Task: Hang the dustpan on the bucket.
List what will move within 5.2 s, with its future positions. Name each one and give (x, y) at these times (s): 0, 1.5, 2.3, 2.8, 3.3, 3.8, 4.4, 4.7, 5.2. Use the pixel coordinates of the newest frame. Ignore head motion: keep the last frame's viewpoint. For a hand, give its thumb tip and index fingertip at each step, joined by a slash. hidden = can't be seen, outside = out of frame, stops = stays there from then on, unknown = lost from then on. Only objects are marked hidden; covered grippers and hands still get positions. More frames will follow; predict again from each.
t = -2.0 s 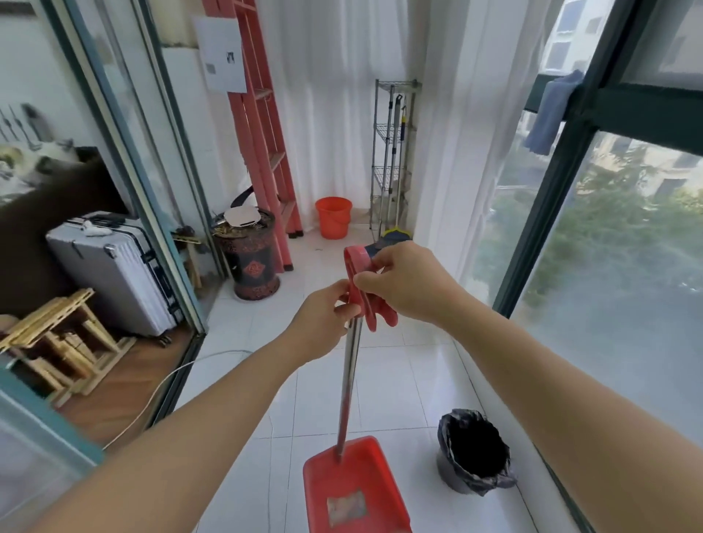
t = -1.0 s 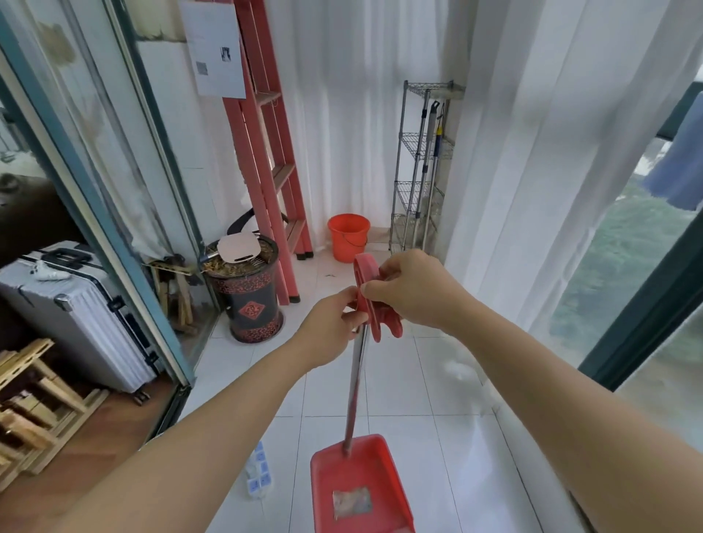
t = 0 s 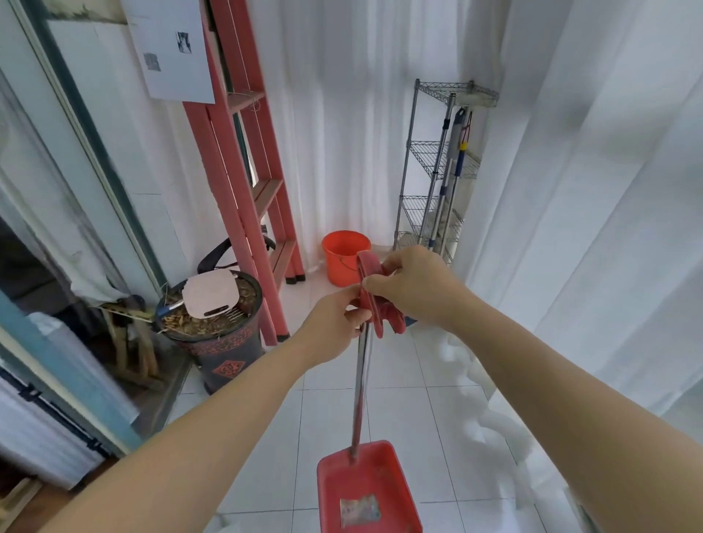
red long-handled dustpan: (362, 479) (339, 298) (346, 264) (349, 256) (345, 255) (344, 253) (348, 260) stops
left hand: (363, 309)/(379, 298) (337, 184)/(345, 181) (348, 167)/(355, 165) (349, 171)/(357, 164) (346, 182)/(354, 176) (345, 175)/(350, 174) (348, 132)/(349, 130) (365, 104)/(368, 102) (416, 83)/(420, 77)
right hand: (368, 277)/(385, 288) (338, 158)/(347, 165) (351, 148)/(357, 152) (351, 154)/(355, 158) (348, 166)/(351, 170) (345, 165)/(348, 163) (353, 124)/(353, 128) (371, 95)/(370, 100) (422, 76)/(420, 82)

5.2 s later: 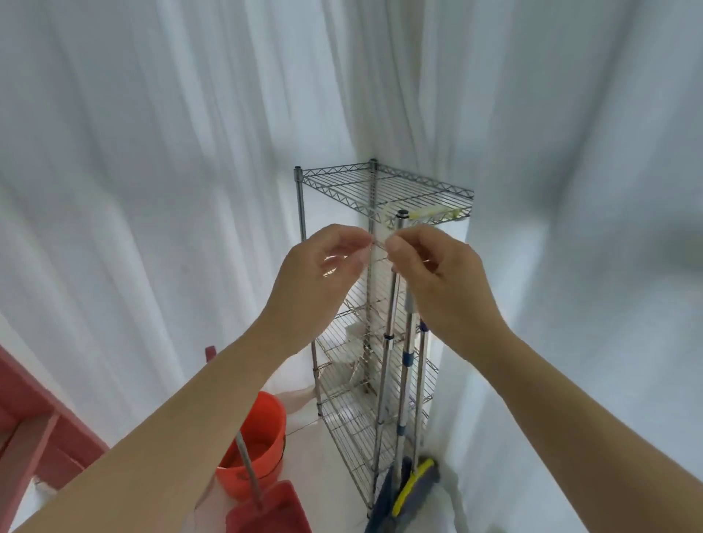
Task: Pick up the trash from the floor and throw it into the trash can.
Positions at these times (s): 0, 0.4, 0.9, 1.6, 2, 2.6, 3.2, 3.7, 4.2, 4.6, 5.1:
left hand: (368, 251)/(379, 239) (491, 236)/(507, 222) outside unknown
right hand: (389, 238)/(382, 251) (531, 237)/(521, 247) outside unknown

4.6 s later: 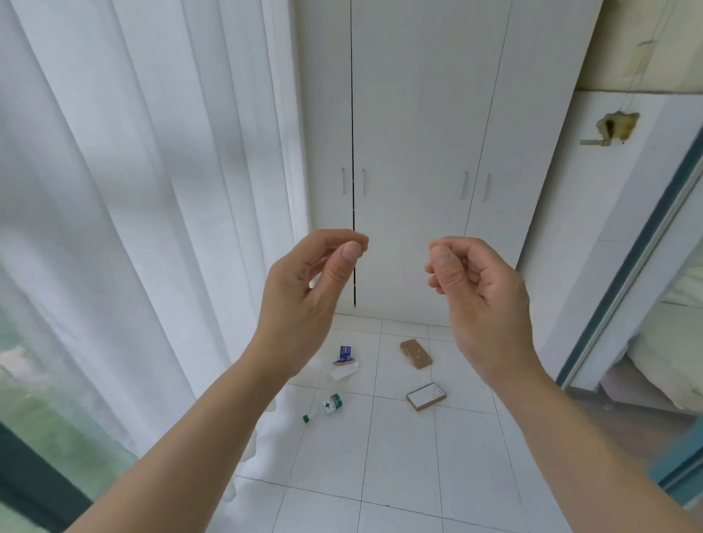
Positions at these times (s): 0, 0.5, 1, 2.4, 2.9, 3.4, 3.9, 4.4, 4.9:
plastic water bottle with green label: (330, 404) (330, 404) (330, 404) (330, 404) (330, 404) (333, 402) (348, 375) (383, 364) (389, 365)
left hand: (355, 244)/(371, 240) (398, 193)/(406, 191) (350, 162)/(356, 160) (329, 306)/(332, 305) (337, 374)/(337, 373) (334, 405)/(328, 395) (350, 386)/(342, 374) (387, 373)/(382, 358) (393, 374)/(388, 359)
right hand: (437, 247)/(428, 251) (451, 188)/(445, 192) (381, 161)/(377, 165) (343, 296)/(343, 298) (347, 357)/(347, 356) (349, 373)/(347, 368) (365, 368)/(364, 364) (411, 401)/(402, 390) (417, 404)/(402, 387)

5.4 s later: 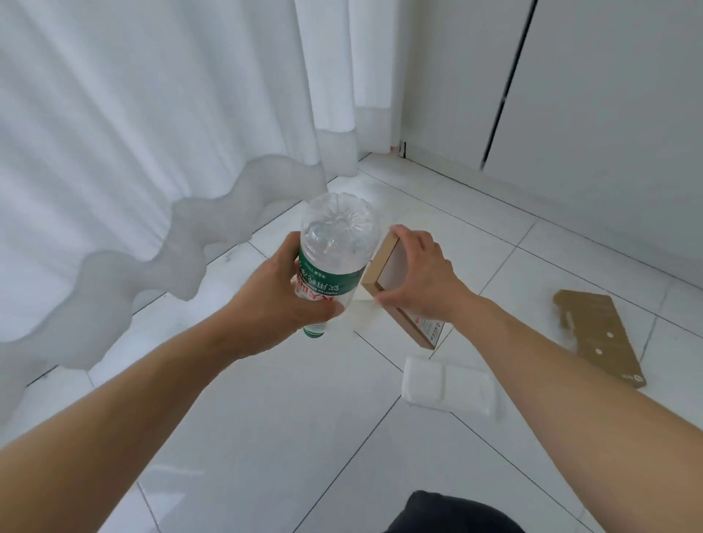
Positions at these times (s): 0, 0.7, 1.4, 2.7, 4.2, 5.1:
plastic water bottle with green label: (331, 265) outside hidden hidden hidden hidden
flat cardboard box with white label: (403, 290) outside hidden hidden hidden hidden
left hand: (349, 309)/(336, 242) outside unknown
right hand: (372, 295)/(388, 225) outside unknown

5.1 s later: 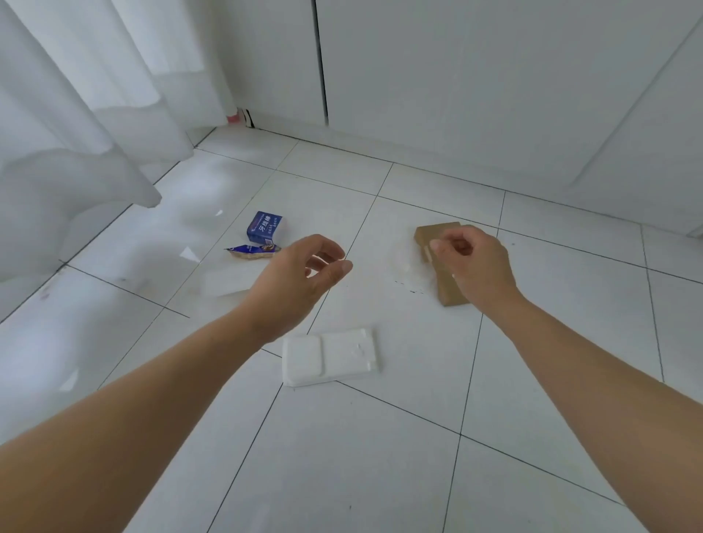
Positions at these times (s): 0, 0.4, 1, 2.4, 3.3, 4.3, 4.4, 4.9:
brown cardboard box lid: (443, 264) (443, 264) (448, 254) (391, 223) hidden hidden hidden hidden
white plastic packaging tray: (330, 356) (330, 356) (330, 356) (335, 332) outside hidden hidden hidden
left hand: (351, 259)/(348, 260) (356, 274)/(354, 271) (350, 306)/(350, 296) (346, 346)/(326, 294) unknown
right hand: (434, 240)/(438, 239) (415, 272)/(425, 255) (403, 272)/(408, 263) (372, 256)/(420, 210) outside unknown

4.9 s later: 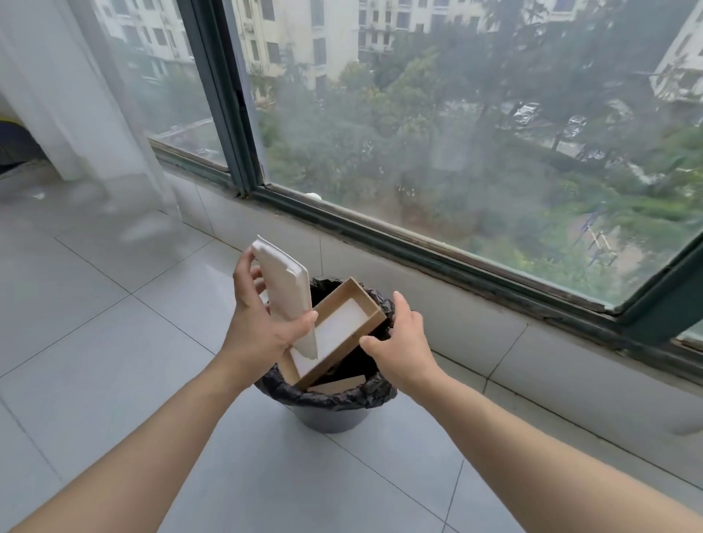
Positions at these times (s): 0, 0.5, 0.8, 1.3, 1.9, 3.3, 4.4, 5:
white plastic packaging tray: (288, 296) (338, 362) (338, 362) hidden hidden hidden hidden hidden
left hand: (314, 314)/(261, 246) (334, 340)/(292, 274) (434, 323)/(407, 256) unknown
right hand: (362, 334)/(394, 286) (389, 326)/(397, 295) (477, 319)/(479, 294) unknown

